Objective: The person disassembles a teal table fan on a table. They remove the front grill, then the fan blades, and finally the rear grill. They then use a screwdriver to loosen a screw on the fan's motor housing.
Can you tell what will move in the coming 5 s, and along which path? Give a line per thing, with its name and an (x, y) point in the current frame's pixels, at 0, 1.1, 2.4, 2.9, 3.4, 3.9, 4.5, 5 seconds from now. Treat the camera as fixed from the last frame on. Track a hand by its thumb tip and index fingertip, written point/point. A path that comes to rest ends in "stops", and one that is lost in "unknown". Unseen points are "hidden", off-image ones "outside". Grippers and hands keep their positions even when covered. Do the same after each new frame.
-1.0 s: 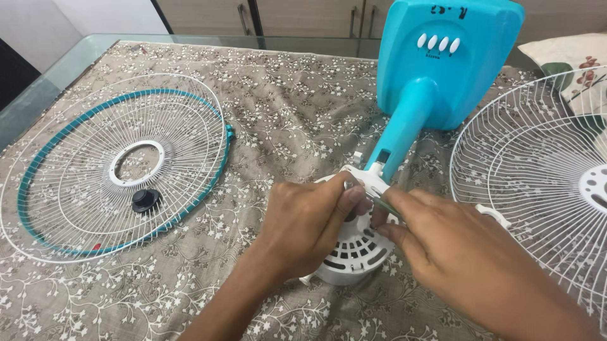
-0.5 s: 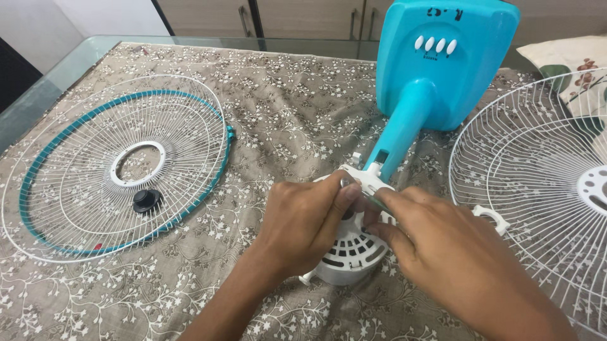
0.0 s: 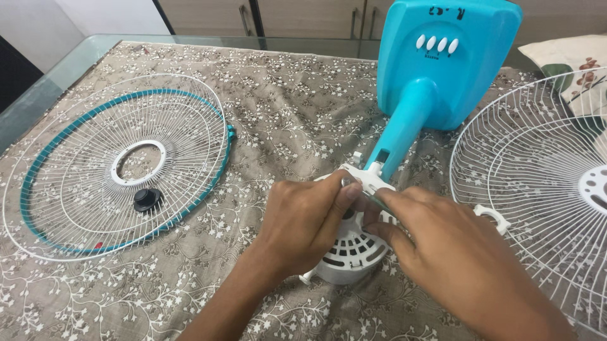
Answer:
small green-handled screwdriver: (380, 204) (392, 208) (400, 232) (404, 228) (388, 230) (390, 231) (400, 232) (390, 238)
left hand: (355, 187)/(349, 204) (358, 192)/(354, 207) (369, 201)/(352, 209) (369, 201)/(357, 208) (365, 199)/(356, 208) stops
right hand: (387, 233)/(384, 198) (377, 239)/(377, 215) (376, 249)/(371, 232) (377, 251)/(373, 239) (380, 248)/(364, 235) (375, 254)/(368, 239) (383, 254)/(370, 239) (389, 252)/(367, 241)

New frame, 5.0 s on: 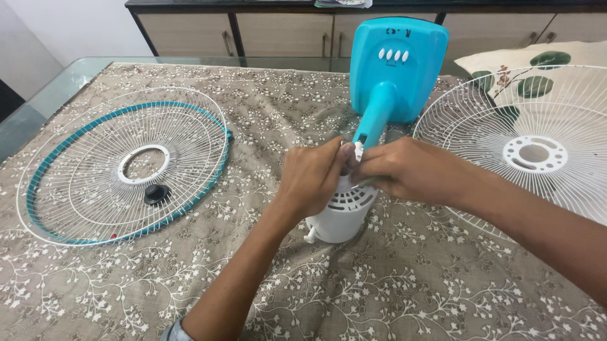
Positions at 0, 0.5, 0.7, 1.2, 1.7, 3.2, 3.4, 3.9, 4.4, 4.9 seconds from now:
small green-handled screwdriver: (370, 180) (378, 178) (371, 178) (373, 177) (379, 174) (375, 182) (381, 171) (373, 174) (368, 169) (367, 166)
right hand: (370, 191)/(353, 184) (371, 190)/(357, 181) (368, 190)/(355, 182) (360, 195)/(356, 180) (365, 192)/(356, 179) (372, 191)/(360, 182) (370, 189)/(366, 171) (403, 170)/(382, 164) (396, 167)/(378, 160) (395, 164)/(373, 157)

